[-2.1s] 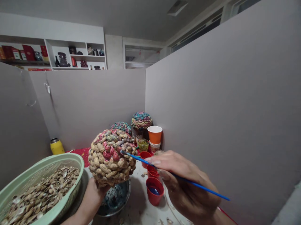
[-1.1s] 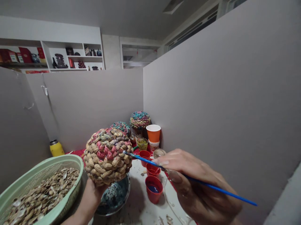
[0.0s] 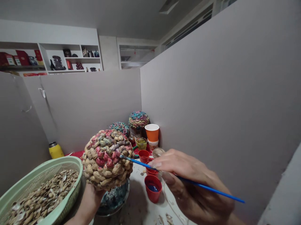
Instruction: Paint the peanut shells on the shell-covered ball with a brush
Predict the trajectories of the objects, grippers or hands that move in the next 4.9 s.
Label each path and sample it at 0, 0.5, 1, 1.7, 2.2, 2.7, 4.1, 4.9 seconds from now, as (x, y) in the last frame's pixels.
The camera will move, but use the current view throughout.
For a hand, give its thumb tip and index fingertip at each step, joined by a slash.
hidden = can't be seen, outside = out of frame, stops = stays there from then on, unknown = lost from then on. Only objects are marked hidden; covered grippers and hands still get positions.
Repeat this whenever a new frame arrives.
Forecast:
partly painted peanut-shell ball: (108, 159) (107, 158) (111, 159) (112, 157) (112, 157) (108, 154) (108, 187) (104, 197)
blue paintbrush: (182, 179) (180, 179) (163, 183) (152, 186) (149, 187) (162, 169) (181, 169) (181, 160)
left hand: (108, 181)/(105, 170) (112, 179)/(110, 171) (113, 178)/(112, 179) (113, 178)/(111, 177) (113, 179)/(111, 177) (110, 176)/(109, 177) outside/(110, 209) outside/(110, 211)
right hand: (161, 169)/(151, 174) (160, 173)/(152, 171) (151, 177)/(138, 173) (150, 185)/(136, 184) (148, 189)/(134, 186) (167, 182)/(161, 176) (172, 166)/(169, 164) (174, 158)/(170, 157)

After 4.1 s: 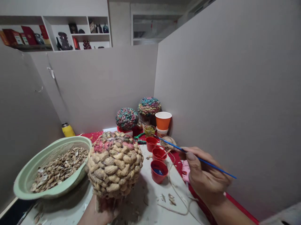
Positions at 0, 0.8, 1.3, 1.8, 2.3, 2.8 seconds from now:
partly painted peanut-shell ball: (115, 164) (111, 172) (108, 163) (107, 163) (113, 164) (111, 164)
blue paintbrush: (195, 157) (196, 148) (180, 143) (165, 148) (164, 152) (165, 149)
left hand: (121, 200)/(116, 182) (119, 198)/(116, 184) (112, 170)/(114, 163) (119, 188)/(114, 173) (119, 191)/(118, 184) (118, 194)/(116, 192)
right hand: (184, 153)/(181, 151) (189, 146)/(183, 145) (177, 140)/(174, 145) (165, 147)/(163, 149) (162, 151)/(161, 154) (163, 149)/(161, 151)

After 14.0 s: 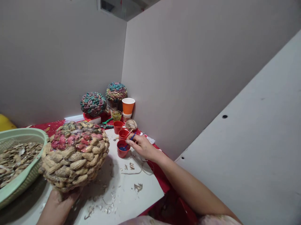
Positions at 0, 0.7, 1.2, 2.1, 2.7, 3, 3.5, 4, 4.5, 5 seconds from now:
partly painted peanut-shell ball: hidden (78, 156) (79, 157) (75, 156) (76, 156) (76, 156) (80, 155) (83, 155) stops
blue paintbrush: (129, 141) (129, 142) (132, 141) (133, 142) (140, 139) (139, 140) (156, 127) (116, 136) (112, 132) (114, 138)
right hand: (127, 140)/(127, 144) (126, 140)/(127, 146) (128, 140)/(129, 146) (131, 139)/(131, 144) (140, 134)/(140, 138) (140, 135)/(141, 139) (159, 122)/(157, 125) (117, 131)/(112, 136) (114, 125)/(111, 130) (113, 137)/(108, 140)

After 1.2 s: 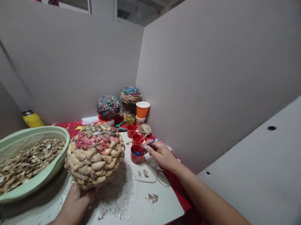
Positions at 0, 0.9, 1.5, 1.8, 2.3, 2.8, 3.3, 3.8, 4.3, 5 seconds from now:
partly painted peanut-shell ball: (95, 156) (92, 155) (93, 155) (93, 155) (97, 155) (98, 154) (99, 154) stops
blue paintbrush: (147, 146) (148, 147) (156, 145) (156, 146) (177, 134) (136, 140) (131, 136) (133, 142) (134, 146) (143, 151)
left hand: (99, 184)/(101, 180) (98, 184)/(97, 182) (100, 185)/(96, 184) (100, 184)/(99, 183) (101, 183)/(102, 180) (99, 183)/(101, 182) (99, 183)/(105, 180) (100, 184)/(105, 180) (100, 185)/(103, 181) (99, 185)/(101, 188)
right hand: (143, 145)/(144, 151) (146, 144)/(147, 149) (158, 139)/(157, 143) (158, 140)/(157, 144) (182, 129)/(179, 132) (138, 136)/(133, 140) (134, 129)/(130, 134) (132, 141)/(127, 143) (131, 146)/(126, 148) (135, 150)/(129, 153)

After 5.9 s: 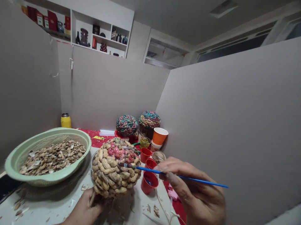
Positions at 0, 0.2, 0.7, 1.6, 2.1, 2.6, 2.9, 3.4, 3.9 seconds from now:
blue paintbrush: (175, 176) (168, 169) (161, 165) (187, 165) (187, 170) (161, 177) (163, 176) (168, 175) hidden
left hand: (111, 199)/(115, 198) (110, 200)/(111, 202) (112, 198)/(111, 203) (111, 198)/(109, 201) (109, 198)/(107, 199) (110, 196)/(106, 202) (112, 197)/(106, 202) (112, 196)/(105, 204) (114, 197)/(107, 202)
right hand: (168, 171)/(166, 175) (163, 167)/(160, 169) (160, 164)/(156, 164) (182, 161)/(182, 161) (183, 168)/(181, 173) (159, 178)/(157, 180) (159, 176)/(157, 178) (167, 171)/(167, 174) unknown

